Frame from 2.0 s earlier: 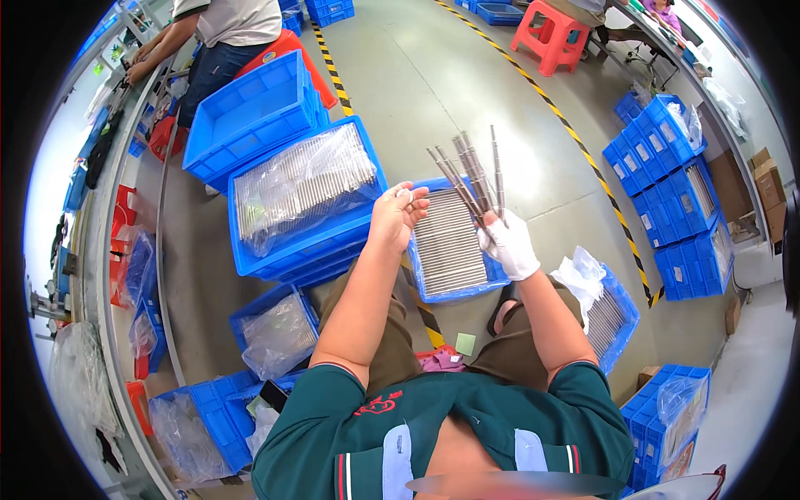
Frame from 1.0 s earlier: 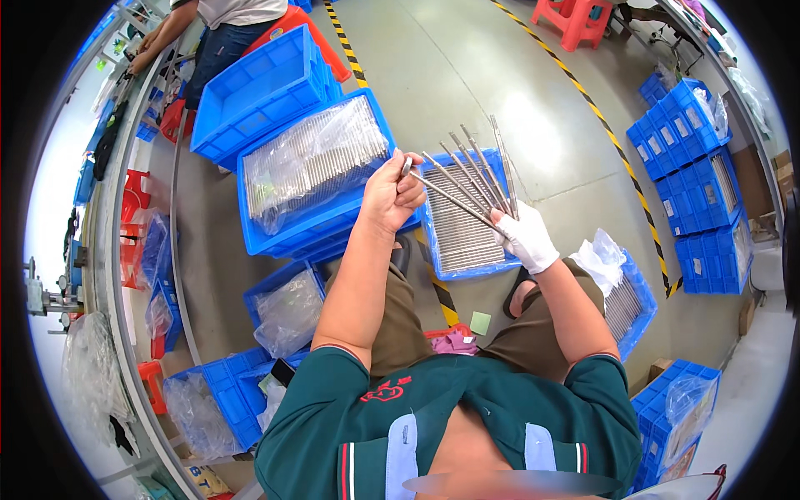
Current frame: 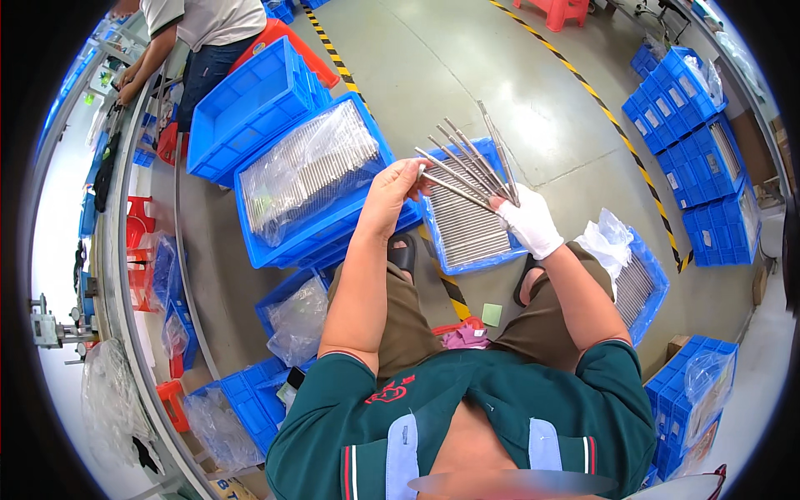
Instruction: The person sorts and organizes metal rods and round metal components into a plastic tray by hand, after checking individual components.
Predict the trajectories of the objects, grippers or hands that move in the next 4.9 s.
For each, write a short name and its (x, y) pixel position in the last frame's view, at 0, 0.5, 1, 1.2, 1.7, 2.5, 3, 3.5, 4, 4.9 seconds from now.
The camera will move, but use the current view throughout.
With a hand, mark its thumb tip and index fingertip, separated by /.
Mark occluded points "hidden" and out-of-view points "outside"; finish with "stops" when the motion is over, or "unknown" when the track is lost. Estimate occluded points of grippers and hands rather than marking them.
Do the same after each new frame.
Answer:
bunch of metal rods: (476, 174) (469, 182) (467, 186) (466, 186) (466, 189) (456, 197) (457, 201) (448, 217) (446, 216) (446, 246)
small round metal ring gauge: (419, 172) (409, 180) (408, 176) (407, 176) (385, 168) (409, 184) (407, 178) (401, 181) (405, 184) (397, 181)
left hand: (409, 156)/(429, 166) (403, 165)/(414, 172) (404, 165)/(416, 172) (408, 170)/(417, 173) (388, 164)/(397, 167) (412, 183)/(417, 180) (411, 179)/(417, 177) (400, 171)/(411, 175) (408, 180)/(415, 177) (392, 176)/(404, 176)
right hand: (495, 199)/(494, 199) (495, 208)/(496, 205) (494, 210)/(497, 211) (493, 211)/(497, 213) (493, 208)/(497, 212) (484, 214)/(490, 211) (484, 219)/(489, 218) (477, 227)/(483, 234) (476, 229)/(482, 238) (475, 255)/(483, 260)

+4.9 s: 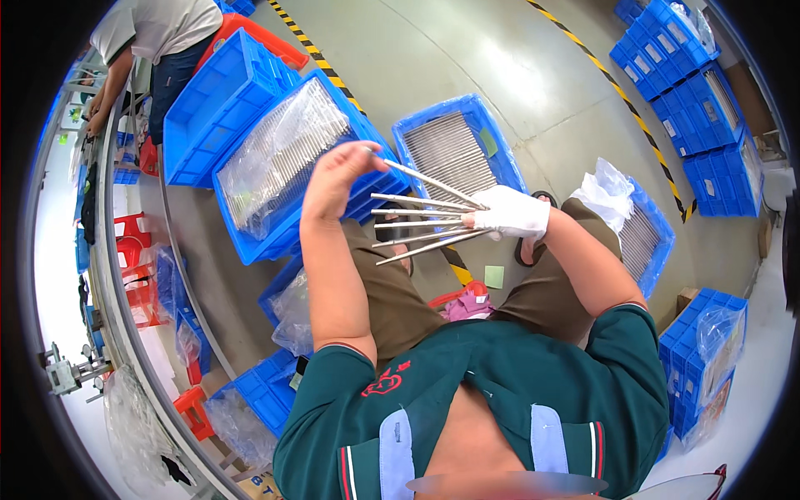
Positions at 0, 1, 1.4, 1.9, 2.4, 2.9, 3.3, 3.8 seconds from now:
bunch of metal rods: (432, 215) (462, 139) (433, 141) (432, 137) hidden hidden hidden hidden
small round metal ring gauge: (371, 154) (361, 171) (353, 170) (352, 177) (352, 179) (357, 184) (357, 183) (415, 168)
left hand: (365, 149)/(379, 147) (346, 168)/(368, 161) (336, 163)/(365, 170) (334, 171)/(364, 177) (333, 172)/(364, 181) (339, 176)/(368, 185) (340, 175)/(369, 182) (395, 156)/(415, 161)
right hand: (464, 221)/(475, 225) (482, 146)/(487, 139) (452, 144)/(453, 134) (450, 145)/(449, 134) (441, 130)/(441, 129) (439, 129)/(437, 130) (442, 130)/(441, 131) (635, 188)/(637, 181)

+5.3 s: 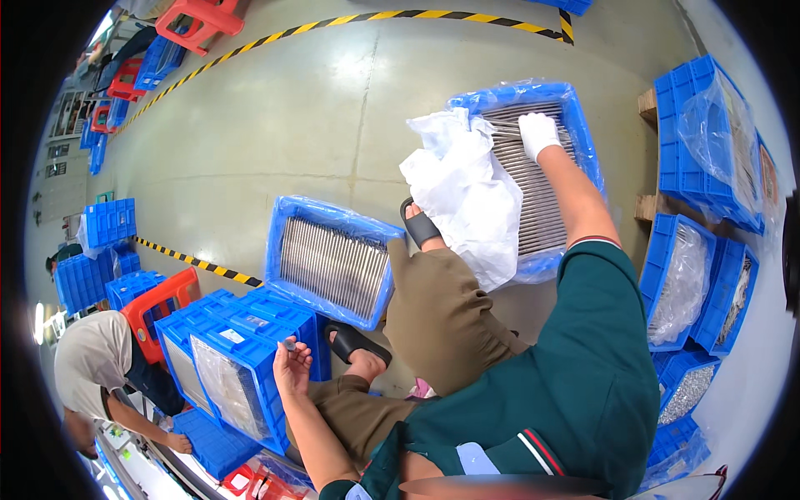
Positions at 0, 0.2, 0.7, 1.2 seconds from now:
small round metal ring gauge: (290, 345) (290, 343) (290, 341) (277, 331)
bunch of metal rods: (510, 125) (508, 134) (543, 163) (460, 177)
left hand: (277, 342)/(292, 339) (276, 343)/(292, 339) (276, 337)/(292, 332) (262, 334)/(278, 322)
right hand: (528, 131)/(527, 126) (534, 138)/(532, 138) (545, 183)/(550, 188) (472, 192)/(471, 204)

